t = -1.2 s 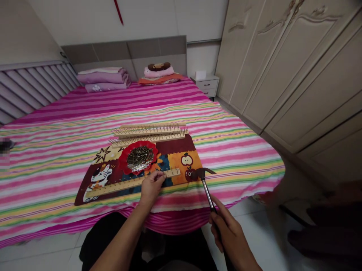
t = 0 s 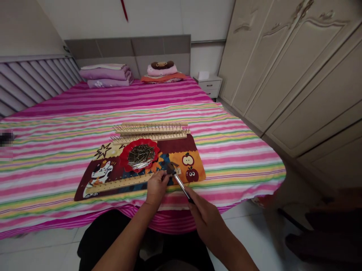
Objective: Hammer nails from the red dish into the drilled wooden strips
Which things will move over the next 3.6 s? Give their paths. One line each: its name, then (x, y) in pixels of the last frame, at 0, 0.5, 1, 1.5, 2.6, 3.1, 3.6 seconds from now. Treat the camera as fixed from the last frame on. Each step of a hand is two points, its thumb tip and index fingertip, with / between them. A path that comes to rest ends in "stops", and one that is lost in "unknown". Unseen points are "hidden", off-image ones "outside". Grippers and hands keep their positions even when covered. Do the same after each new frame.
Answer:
claw hammer with black grip: (182, 187) (203, 191) (200, 193) (201, 195) (202, 198) (202, 198) (194, 196)
small metal nail: hidden hidden hidden (144, 162) (161, 176) (162, 174) (164, 174)
left hand: (167, 175)/(168, 177) (135, 164)/(138, 162) (135, 164)/(137, 165) (146, 166)/(143, 161) (163, 177)/(160, 175) (165, 173)/(163, 172) (163, 175)/(164, 175)
right hand: (191, 203)/(182, 185) (207, 205)/(203, 190) (205, 206)/(202, 192) (204, 211)/(202, 194) (204, 211)/(200, 195) (204, 212)/(201, 196) (199, 210)/(193, 192)

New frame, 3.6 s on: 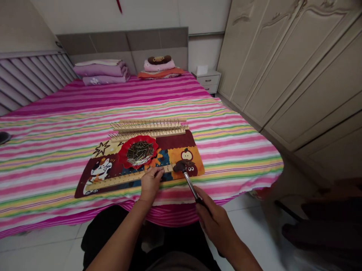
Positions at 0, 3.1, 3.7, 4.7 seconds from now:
claw hammer with black grip: (193, 190) (193, 187) (171, 182) (193, 184)
left hand: (162, 170)/(163, 170) (157, 171)/(157, 171) (158, 172)/(158, 175) (139, 161)/(140, 162)
right hand: (198, 203)/(191, 187) (197, 201)/(193, 184) (178, 194)/(168, 178) (198, 196)/(194, 183)

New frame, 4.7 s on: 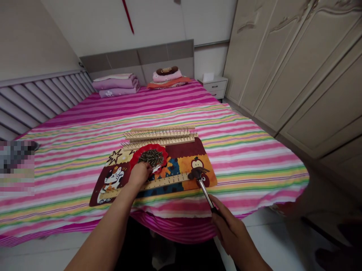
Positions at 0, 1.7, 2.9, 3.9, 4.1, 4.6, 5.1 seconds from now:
claw hammer with black grip: (207, 196) (207, 199) (208, 199) (188, 194) (181, 195) (196, 192) (209, 197)
small metal nail: hidden (148, 167) (162, 183) (164, 182) (165, 183) hidden hidden
left hand: (150, 169)/(151, 170) (145, 170)/(147, 169) (163, 184)/(161, 184) (164, 183)/(165, 183) (164, 184)/(164, 185) (157, 181)/(157, 181) (153, 170)/(154, 171)
right hand: (213, 210)/(207, 195) (212, 213)/(207, 196) (212, 214)/(207, 196) (196, 211)/(187, 192) (188, 210)/(178, 191) (203, 209)/(196, 189) (213, 213)/(209, 195)

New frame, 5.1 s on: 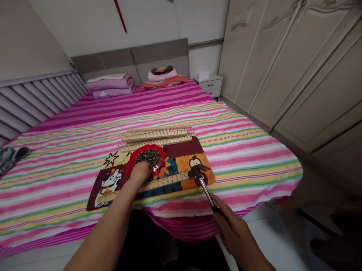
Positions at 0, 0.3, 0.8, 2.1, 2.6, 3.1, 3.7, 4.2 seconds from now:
claw hammer with black grip: (208, 196) (212, 198) (201, 206) (175, 201) (174, 199) (192, 199) (192, 200) (189, 201)
small metal nail: hidden hidden (140, 170) (158, 184) (158, 184) hidden hidden hidden
small metal nail: hidden hidden hidden hidden hidden hidden (143, 167) (140, 177)
left hand: (151, 171)/(152, 172) (150, 168)/(150, 172) (140, 170)/(141, 171) (157, 186)/(160, 186) (156, 187)/(159, 186) (143, 173)/(147, 172) (142, 168)/(143, 169) (138, 178)/(139, 175)
right hand: (213, 211)/(207, 193) (216, 214)/(212, 195) (201, 223)/(203, 201) (181, 217)/(176, 197) (179, 218)/(175, 196) (193, 216)/(194, 198) (194, 215)/(195, 198) (192, 217)/(191, 199)

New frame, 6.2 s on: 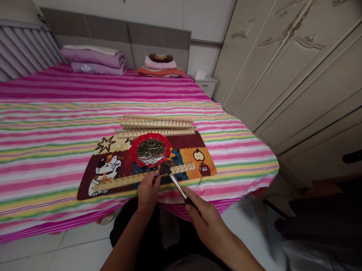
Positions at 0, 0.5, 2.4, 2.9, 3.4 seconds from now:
claw hammer with black grip: (179, 189) hidden hidden (197, 192) (188, 192)
left hand: (159, 177)/(161, 175) (146, 159)/(148, 159) (153, 177)/(152, 174) (152, 175)/(151, 176) (154, 176)/(155, 175)

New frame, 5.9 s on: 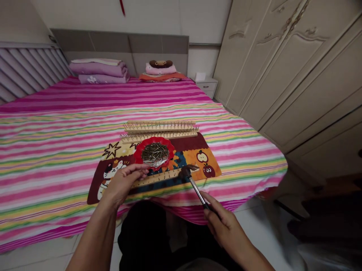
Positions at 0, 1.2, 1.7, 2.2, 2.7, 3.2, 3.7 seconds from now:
claw hammer with black grip: (198, 193) (198, 195) (198, 196) (193, 196) (172, 194) (188, 189) (202, 190)
small metal nail: (150, 166) (146, 179) (152, 178) (154, 178) (154, 179) hidden hidden
left hand: (146, 171)/(147, 167) (147, 180)/(145, 178) (153, 179)/(151, 178) (153, 180)/(153, 179) (153, 181)/(154, 182) (149, 180)/(150, 178) (155, 163)/(154, 165)
right hand: (204, 208)/(198, 192) (204, 210)/(197, 192) (203, 210)/(197, 193) (199, 211)/(193, 193) (181, 208)/(170, 189) (197, 205)/(189, 186) (209, 204)/(202, 187)

